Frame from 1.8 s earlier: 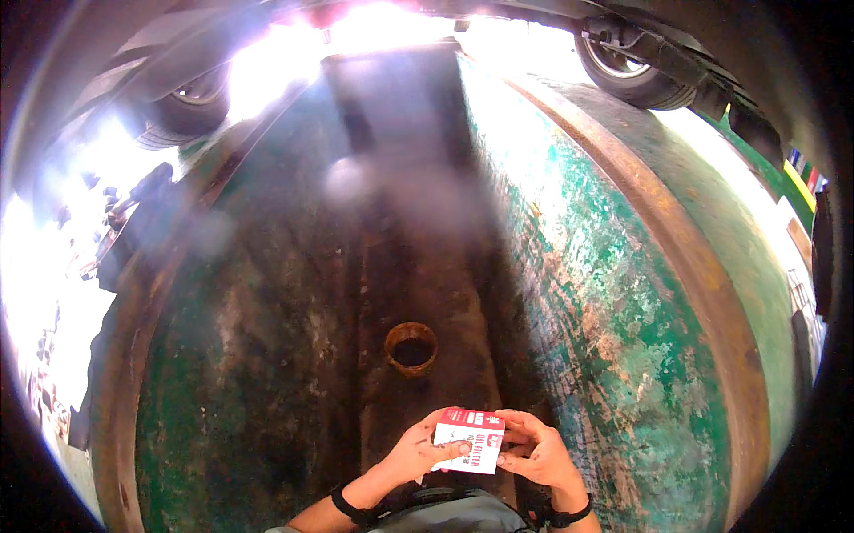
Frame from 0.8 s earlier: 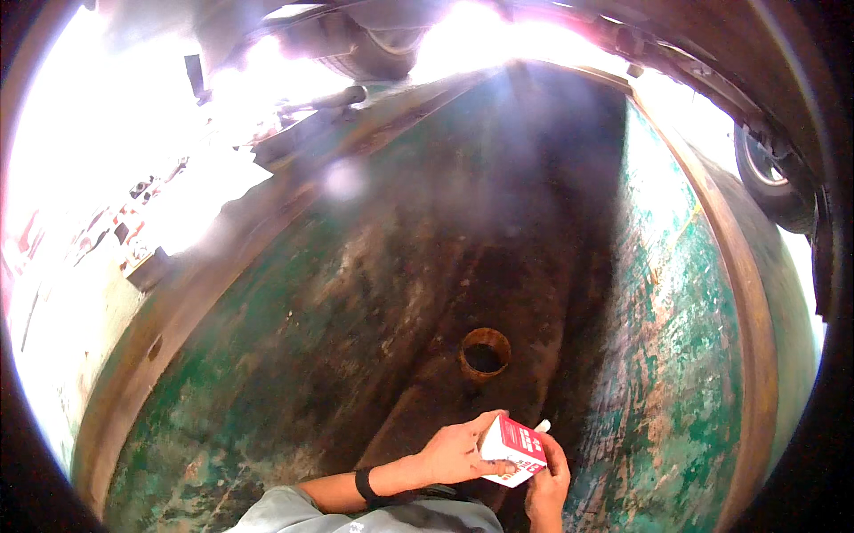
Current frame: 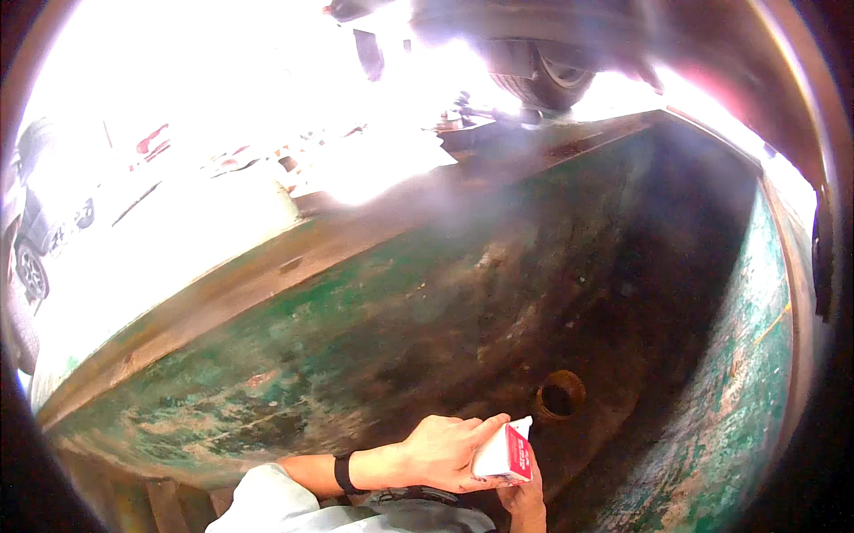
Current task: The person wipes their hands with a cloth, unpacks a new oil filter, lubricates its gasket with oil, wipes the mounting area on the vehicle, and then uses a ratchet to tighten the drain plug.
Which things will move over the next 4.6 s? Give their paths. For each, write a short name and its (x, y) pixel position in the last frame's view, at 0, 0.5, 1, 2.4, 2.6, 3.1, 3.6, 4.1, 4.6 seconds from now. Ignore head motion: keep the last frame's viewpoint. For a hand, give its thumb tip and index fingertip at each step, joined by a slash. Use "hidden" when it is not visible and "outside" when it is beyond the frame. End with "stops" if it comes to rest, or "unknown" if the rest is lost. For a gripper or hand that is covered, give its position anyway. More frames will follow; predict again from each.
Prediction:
red and white oil filter box: (506, 453) (467, 446) (452, 452) hidden hidden hidden hidden hidden hidden
black oil filter: hidden hidden hidden (471, 412) (485, 420) (496, 433) (454, 413) (398, 385) (478, 377)
clear plastic filter seal: hidden hidden hidden (479, 396) (498, 405) (512, 417) (645, 320) hidden hidden
left hand: (501, 480)/(504, 414) (463, 481)/(462, 406) (451, 470)/(435, 409) (458, 460)/(440, 381) (492, 456)/(489, 388) (496, 465)/(509, 405) (462, 443)/(451, 380) (418, 409)/(389, 359) (493, 401)/(476, 361)
right hand: (523, 458)/(512, 436) (477, 461)/(474, 423) (475, 445)/(452, 427) (466, 432)/(482, 394) (481, 427)/(501, 406) (516, 424)/(517, 426) (656, 341)/(651, 333) (298, 221)/(290, 168) (606, 304)/(620, 287)

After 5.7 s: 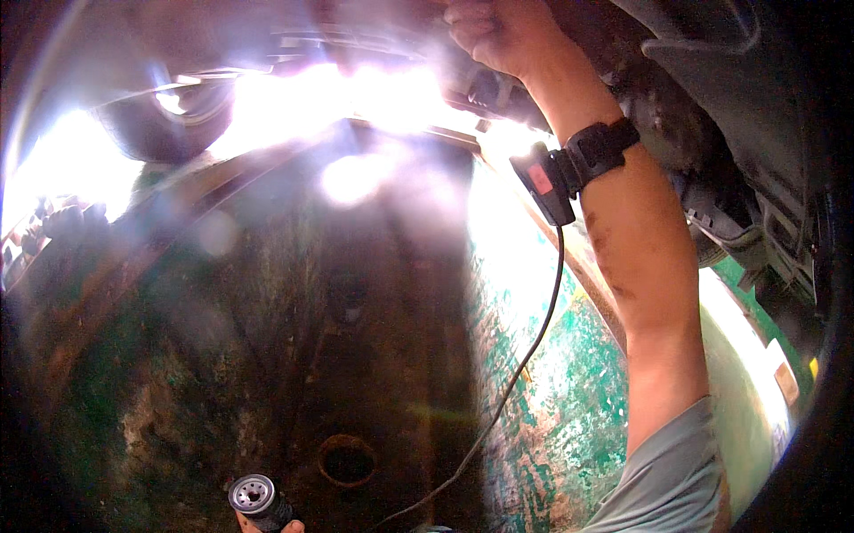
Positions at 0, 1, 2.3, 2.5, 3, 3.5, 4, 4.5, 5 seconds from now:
black oil filter: (259, 502) (301, 497) (300, 531) (303, 528) (310, 520) (309, 512) (306, 506) (297, 500) (284, 494)
left hand: (302, 523)/(258, 488) (332, 520)/(270, 459) outside/(271, 487) outside/(272, 484) outside/(282, 476) outside/(283, 467) (330, 529)/(282, 462) (318, 524)/(276, 456) (309, 520)/(266, 451)
right hand: (448, 14)/(452, 20) (338, 504)/(305, 458) outside/(276, 505) outside/(307, 500) outside/(291, 504) outside/(328, 494) outside/(321, 481) outside/(315, 508) outside/(300, 503)

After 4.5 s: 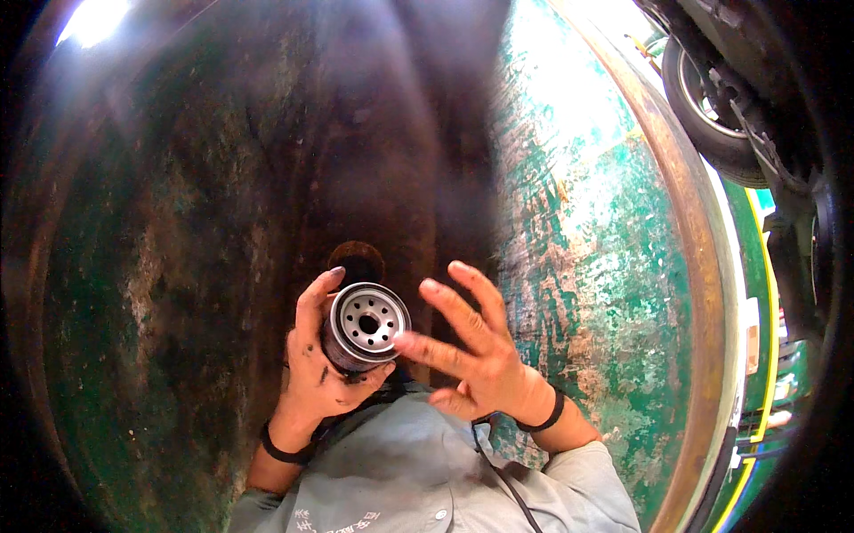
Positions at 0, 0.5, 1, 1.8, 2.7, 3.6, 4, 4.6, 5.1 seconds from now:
black oil filter: (366, 328) (349, 323) (352, 323) (330, 305) (348, 303) (383, 332) (383, 340) (371, 334) (368, 328)
left hand: (391, 357)/(336, 269) (379, 354)/(323, 265) (378, 355)/(324, 265) (374, 340)/(312, 259) (387, 332)/(327, 261) (411, 364)/(357, 272) (413, 383)/(355, 283) (403, 366)/(348, 274) (399, 363)/(345, 271)
right hand: (426, 399)/(401, 336) (409, 398)/(382, 332) (398, 373)/(372, 289) (560, 136)/(553, 87) unknown

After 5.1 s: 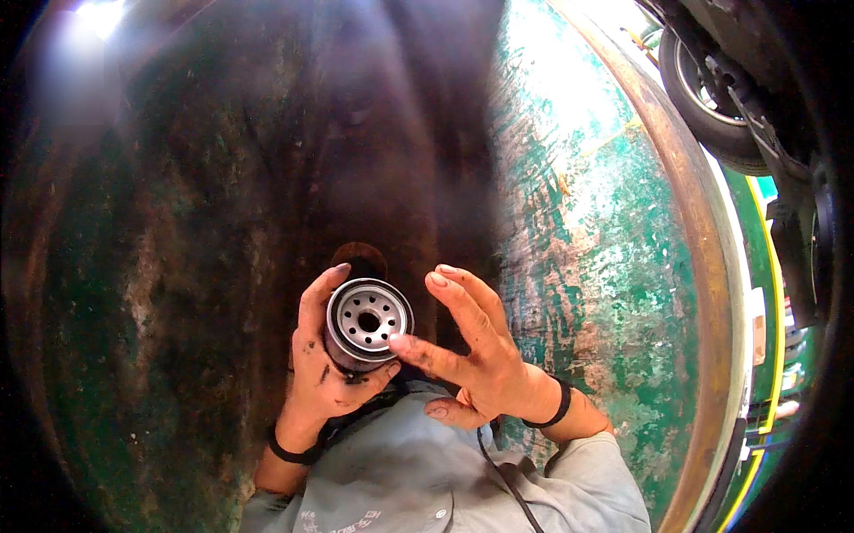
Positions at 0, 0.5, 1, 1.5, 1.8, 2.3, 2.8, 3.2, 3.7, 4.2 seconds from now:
black oil filter: (367, 326) (380, 328) (356, 315) (349, 304) (299, 260) (330, 270) (354, 287) (364, 290) (360, 286) (357, 285)
crumpled white cloth: hidden hidden hidden hidden (348, 311) (386, 292) (421, 301) (439, 305) (433, 311) (413, 328)
left hand: (400, 361)/(342, 268) (407, 363)/(358, 273) (395, 351)/(332, 263) (388, 341)/(340, 270) (316, 288)/(316, 233) (334, 305)/(347, 238) (372, 336)/(375, 254) (396, 338)/(382, 257) (387, 332)/(378, 253) (381, 332)/(376, 252)
right hand: (427, 406)/(400, 340) (408, 375)/(370, 306) (419, 381)/(398, 294) (454, 333)/(448, 249) (383, 352)/(414, 275) (377, 313)/(393, 285) (420, 293)/(411, 298) (439, 291)/(434, 303) (434, 301)/(430, 284) (409, 311)/(406, 308)

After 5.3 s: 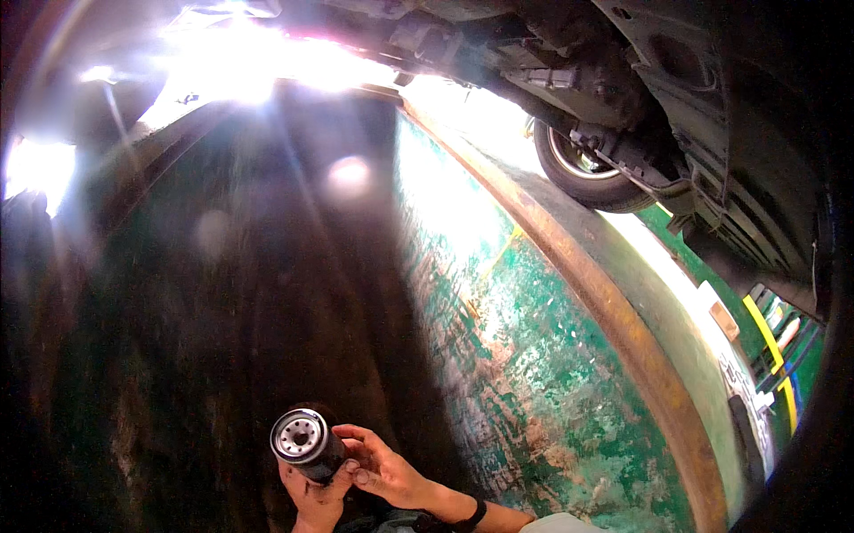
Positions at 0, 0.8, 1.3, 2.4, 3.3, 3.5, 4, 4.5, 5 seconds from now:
black oil filter: (310, 445) (440, 59) outside outside outside outside outside outside outside
crumpled white cloth: hidden (340, 468) (313, 494) (313, 516) (306, 527) stops
left hand: (357, 461)/(308, 428) (354, 457)/(333, 434) (313, 477)/(291, 458) (316, 503)/(296, 483) (313, 516)/(294, 494) (314, 516)/(295, 496) (310, 517)/(291, 497) (309, 516)/(292, 496) (311, 514)/(295, 491)
right hand: (353, 472)/(337, 429) (470, 37)/(423, 51) outside outside outside outside outside outside outside

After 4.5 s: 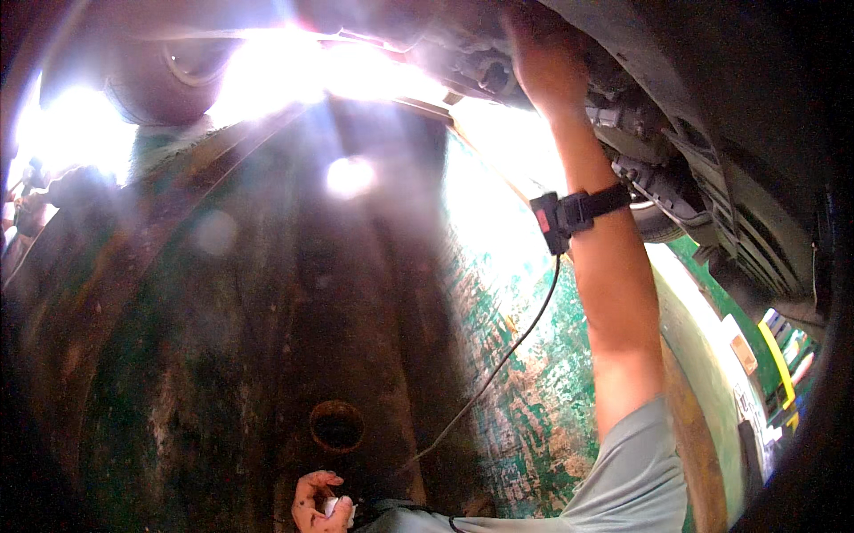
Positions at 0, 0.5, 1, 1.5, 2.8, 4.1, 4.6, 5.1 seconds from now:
black oil filter: (510, 26) (507, 26) (504, 27) (521, 24) (507, 24) (528, 36) hidden hidden
crumpled white cloth: (338, 509) (339, 505) (330, 500) (329, 497) (326, 491) (336, 479) (340, 470) (330, 429)
left hand: (346, 498)/(333, 477) (348, 496)/(336, 473) (333, 490)/(325, 470) (331, 486)/(322, 463) (331, 479)/(323, 457) (338, 467)/(332, 449) (345, 458)/(340, 440) (317, 435)/(314, 392)
right hand: (505, 14)/(519, 8) outside outside/(480, 13) (519, 16)/(523, 12) outside (519, 7)/(514, 15) (523, 3)/(518, 13) (467, 87)/(459, 106)

